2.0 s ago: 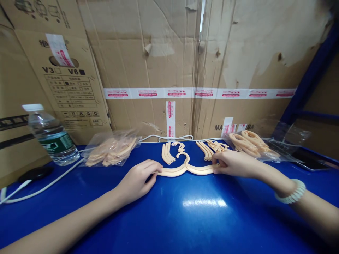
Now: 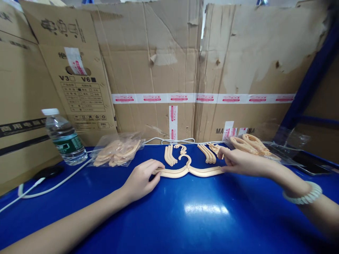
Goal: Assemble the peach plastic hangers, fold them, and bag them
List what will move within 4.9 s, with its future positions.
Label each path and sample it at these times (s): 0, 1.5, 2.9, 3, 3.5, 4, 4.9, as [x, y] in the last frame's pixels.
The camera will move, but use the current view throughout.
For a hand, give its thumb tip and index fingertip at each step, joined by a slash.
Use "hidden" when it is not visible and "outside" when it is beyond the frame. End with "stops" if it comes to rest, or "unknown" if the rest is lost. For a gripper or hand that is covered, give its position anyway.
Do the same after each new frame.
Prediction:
peach plastic hanger arm: [166, 157] [171, 150] [170, 174] [170, 174] [168, 174] [169, 175] [172, 168]
peach plastic hanger hook: hidden [193, 138] [203, 165] [203, 164] [196, 160] [194, 163] [193, 169]
left hand: [159, 172]/[165, 170] [171, 159]/[177, 160] [185, 180]/[177, 180] [185, 180]/[177, 180] [183, 178]/[174, 180] [184, 179]/[175, 181] [186, 181]/[179, 171]
right hand: [223, 168]/[222, 163] [194, 150]/[192, 148] [192, 169]/[199, 173] [193, 169]/[198, 173] [191, 170]/[192, 176] [190, 174]/[193, 178] [186, 183]/[190, 184]

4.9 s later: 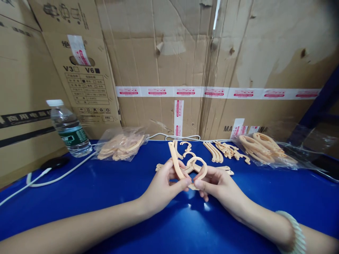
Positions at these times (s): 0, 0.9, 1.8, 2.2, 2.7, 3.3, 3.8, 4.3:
peach plastic hanger arm: [176, 166] [171, 166] [170, 164] [171, 165] [171, 167] [174, 166] [170, 164] [170, 162]
peach plastic hanger hook: [200, 168] [190, 163] [188, 162] [186, 165] [181, 169] [187, 171] [189, 161] [194, 150]
peach plastic hanger arm: [211, 151] [209, 149] [200, 163] [198, 150] [209, 162] [207, 165] [217, 166] [212, 168]
left hand: [192, 181]/[184, 169] [193, 182]/[181, 170] [193, 180]/[180, 171] [193, 181]/[182, 172] [195, 185]/[183, 173] [197, 190]/[188, 179] [194, 180]/[181, 173] [168, 161]/[165, 158]
right hand: [192, 183]/[195, 184] [213, 160]/[209, 159] [212, 157]/[210, 155] [202, 170]/[202, 155] [196, 181]/[196, 175] [195, 189]/[196, 182] [195, 182]/[201, 177] [220, 167]/[220, 167]

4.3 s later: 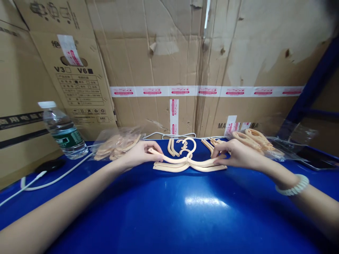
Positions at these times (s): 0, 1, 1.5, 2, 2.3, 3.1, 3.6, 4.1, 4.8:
peach plastic hanger arm: [167, 159] [173, 170] [173, 171] [175, 172] [176, 171] [177, 170] [177, 171] [177, 171] [174, 172]
peach plastic hanger hook: [189, 147] [187, 156] stops
peach plastic hanger arm: [206, 163] [205, 169] [203, 167] [199, 171] [201, 170] [210, 172] [202, 170] [208, 168] [210, 171]
left hand: [165, 159]/[162, 156] [176, 175]/[180, 171] [174, 173]/[178, 168] [174, 173]/[179, 174] [174, 174]/[182, 173] [174, 173]/[168, 183] stops
right hand: [214, 162]/[214, 162] [210, 173]/[209, 166] [211, 169]/[208, 163] [204, 174]/[210, 173] [205, 172]/[213, 174] [189, 191]/[200, 196] [192, 182]/[206, 188] [192, 186]/[203, 191] [192, 199]/[196, 202]

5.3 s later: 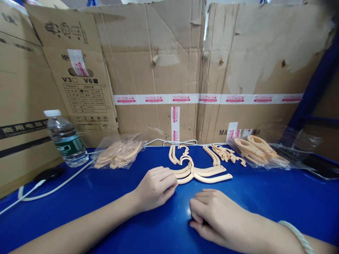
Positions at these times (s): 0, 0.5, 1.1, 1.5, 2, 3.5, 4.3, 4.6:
peach plastic hanger arm: [171, 155] [171, 155] [171, 155] [171, 155] [170, 156] [173, 180] [171, 185] [171, 188]
peach plastic hanger hook: [185, 150] [185, 150] [185, 150] [185, 150] [183, 148] [205, 169] [196, 165] [197, 165]
left hand: [175, 182]/[172, 191] [171, 182]/[172, 189] [171, 173]/[168, 181] [168, 157]/[169, 161] [167, 160]/[175, 161] [187, 187]/[181, 184] [187, 189]/[183, 193] [188, 190]/[184, 195]
right hand: [194, 221]/[202, 225] [195, 227]/[195, 230] [195, 204]/[203, 212] [196, 149]/[194, 152] [182, 153]/[180, 149] [199, 177]/[199, 178] [196, 179]/[197, 185] [195, 180]/[200, 186]

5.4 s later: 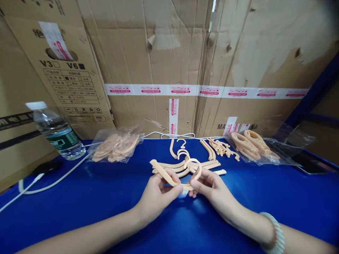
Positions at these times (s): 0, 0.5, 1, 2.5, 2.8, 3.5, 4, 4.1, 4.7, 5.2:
peach plastic hanger arm: [167, 176] [170, 173] [168, 171] [165, 169] [164, 169] [167, 172] [167, 173] [167, 173] [165, 171] [154, 156]
peach plastic hanger hook: [195, 169] [195, 172] [187, 167] [183, 164] [183, 165] [178, 172] [179, 176] [180, 176] [189, 169] [178, 146]
peach plastic hanger arm: [208, 149] [208, 149] [208, 149] [189, 153] [197, 155] [199, 167] [199, 169] [199, 170] [201, 169] [200, 166]
left hand: [184, 186]/[176, 184] [188, 190]/[179, 175] [187, 184]/[176, 174] [185, 183]/[174, 173] [186, 183]/[174, 173] [188, 194]/[177, 179] [189, 197]/[177, 182] [189, 197]/[177, 182] [188, 191]/[175, 179] [165, 159]/[158, 155]
right hand: [188, 181]/[193, 184] [186, 187]/[192, 188] [204, 155]/[198, 155] [202, 163]/[202, 157] [197, 173]/[193, 159] [191, 188]/[189, 179] [189, 191]/[190, 185] [188, 192]/[190, 187] [186, 190]/[188, 183] [208, 168]/[210, 167]

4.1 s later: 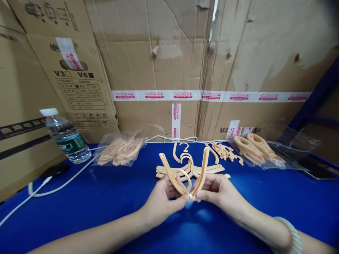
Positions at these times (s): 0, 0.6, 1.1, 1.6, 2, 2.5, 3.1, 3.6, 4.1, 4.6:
peach plastic hanger arm: [171, 176] [170, 175] [158, 160] [174, 181] [176, 184] [174, 181] stops
peach plastic hanger hook: [184, 179] [193, 173] [182, 150] [193, 165] stops
peach plastic hanger arm: [203, 174] [205, 173] [204, 170] [212, 186] [211, 183] [209, 179] [213, 183] stops
left hand: [194, 202]/[181, 186] [193, 195]/[179, 183] [169, 163]/[162, 159] [167, 180]/[162, 179] [168, 183]/[161, 185] [166, 179]/[161, 183] [179, 197]/[173, 207] [192, 217]/[179, 220] [196, 224]/[178, 220] [194, 218]/[177, 216]
right hand: [193, 196]/[194, 191] [190, 194]/[192, 187] [212, 172]/[214, 171] [227, 187]/[227, 185] [223, 182]/[224, 182] [221, 177]/[221, 176] [196, 212]/[199, 216] [188, 231]/[192, 225] [187, 243]/[194, 232] [187, 231]/[192, 224]

